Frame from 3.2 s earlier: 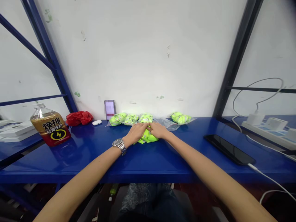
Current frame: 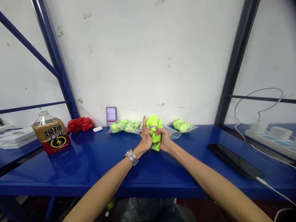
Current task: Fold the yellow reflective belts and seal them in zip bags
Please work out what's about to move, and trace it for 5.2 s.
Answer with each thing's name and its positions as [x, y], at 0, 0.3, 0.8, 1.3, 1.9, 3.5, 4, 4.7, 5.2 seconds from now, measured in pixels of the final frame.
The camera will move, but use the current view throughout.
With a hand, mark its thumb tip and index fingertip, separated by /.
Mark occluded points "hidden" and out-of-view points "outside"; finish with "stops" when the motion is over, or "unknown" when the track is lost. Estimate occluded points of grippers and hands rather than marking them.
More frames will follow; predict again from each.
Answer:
yellow reflective belt: [155, 130] [156, 129] [156, 126] [154, 128] [149, 130] [151, 129] [149, 127] [152, 129] [153, 129]
right hand: [156, 134]/[156, 132] [155, 135]/[154, 129] [156, 132]/[155, 127] [153, 135]/[156, 129] [147, 142]/[152, 124] [166, 118]/[151, 125] unknown

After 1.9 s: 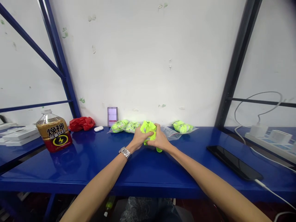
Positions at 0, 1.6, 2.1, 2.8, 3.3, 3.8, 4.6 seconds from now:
yellow reflective belt: [149, 131] [151, 129] [149, 127] [152, 129] [153, 130] [155, 131] [176, 118]
left hand: [155, 133]/[152, 127] [152, 127]/[151, 123] [151, 129]/[148, 122] [155, 128]/[151, 124] [157, 130]/[153, 124] [158, 132]/[156, 126] [175, 144]/[177, 143]
right hand: [147, 142]/[152, 125] [166, 119]/[151, 126] unknown

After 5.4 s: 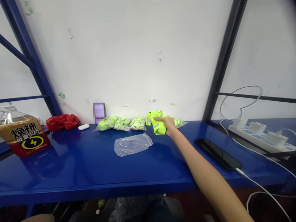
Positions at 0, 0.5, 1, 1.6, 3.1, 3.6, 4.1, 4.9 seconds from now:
yellow reflective belt: [157, 122] [157, 122] [159, 123] [156, 129] [147, 137] [148, 142] stops
clear zip bag: [133, 145] [133, 145] [133, 145] [127, 131] [125, 127] [125, 131] [124, 132] [124, 134]
right hand: [155, 120]/[158, 117] [154, 120]/[157, 117] [156, 120]/[159, 118] [153, 128]/[154, 125] [141, 134]/[145, 126] [141, 132]/[145, 134] [147, 137]/[142, 132] [139, 137]/[142, 132]

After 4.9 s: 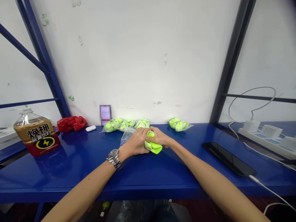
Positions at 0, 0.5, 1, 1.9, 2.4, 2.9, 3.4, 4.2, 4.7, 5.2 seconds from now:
yellow reflective belt: [153, 143] [149, 140] [150, 143] [146, 136] [138, 136] [141, 136] [134, 135] [136, 136] [144, 127] [145, 135]
clear zip bag: [129, 136] [130, 133] [132, 135] [135, 134] [132, 135] [132, 134] [131, 136] [133, 136] [144, 125] [145, 133]
left hand: [149, 147]/[153, 132] [149, 143]/[150, 128] [152, 145]/[154, 131] [152, 143]/[150, 120] [153, 145]/[156, 125] [154, 144]/[151, 123] [152, 146]/[157, 128] [156, 144]/[152, 124] [155, 132]/[140, 111] [148, 125]/[147, 119]
right hand: [144, 139]/[147, 134] [150, 130]/[149, 132] [145, 137]/[147, 135] [146, 139]/[149, 138] [147, 142]/[147, 141] [149, 141]/[147, 138] [145, 141]/[145, 139] [146, 134]/[155, 139] [149, 127]/[151, 123] [158, 126]/[157, 129]

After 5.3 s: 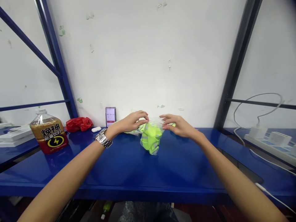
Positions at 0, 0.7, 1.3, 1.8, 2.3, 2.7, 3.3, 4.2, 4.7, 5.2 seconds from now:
yellow reflective belt: [151, 138] [158, 141] [153, 139] [153, 142] stops
clear zip bag: [151, 136] [158, 139] [153, 137] [153, 141] stops
left hand: [148, 122]/[150, 122] [146, 125]/[145, 126] [145, 123]/[146, 120] [142, 125]/[142, 127] [143, 124]/[142, 126] [143, 126]/[143, 127] [143, 126]/[142, 128] [146, 126]/[145, 128] stops
right hand: [163, 127]/[162, 129] [168, 124]/[168, 125] [167, 123]/[163, 120] [167, 126]/[166, 128] [169, 125]/[167, 127] [168, 126]/[167, 127] [168, 126]/[167, 127] [162, 126]/[162, 128] stops

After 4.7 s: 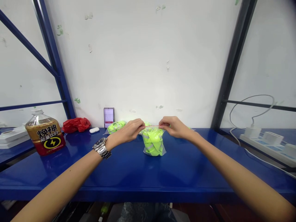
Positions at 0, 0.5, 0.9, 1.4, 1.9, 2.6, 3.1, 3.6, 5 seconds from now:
left hand: [144, 127]/[144, 130] [144, 128]/[144, 130] [144, 128]/[143, 130] [143, 128]/[142, 130] [144, 129]/[143, 131] [147, 131]/[146, 132] [149, 132]/[148, 133] [150, 132]/[148, 134] [144, 129]/[144, 131]
right hand: [161, 127]/[161, 129] [161, 128]/[161, 129] [162, 127]/[162, 129] [161, 128]/[161, 129] [162, 127]/[162, 129] [160, 130]/[159, 131] [156, 132]/[155, 133] [155, 132]/[155, 133] [159, 132]/[158, 126]

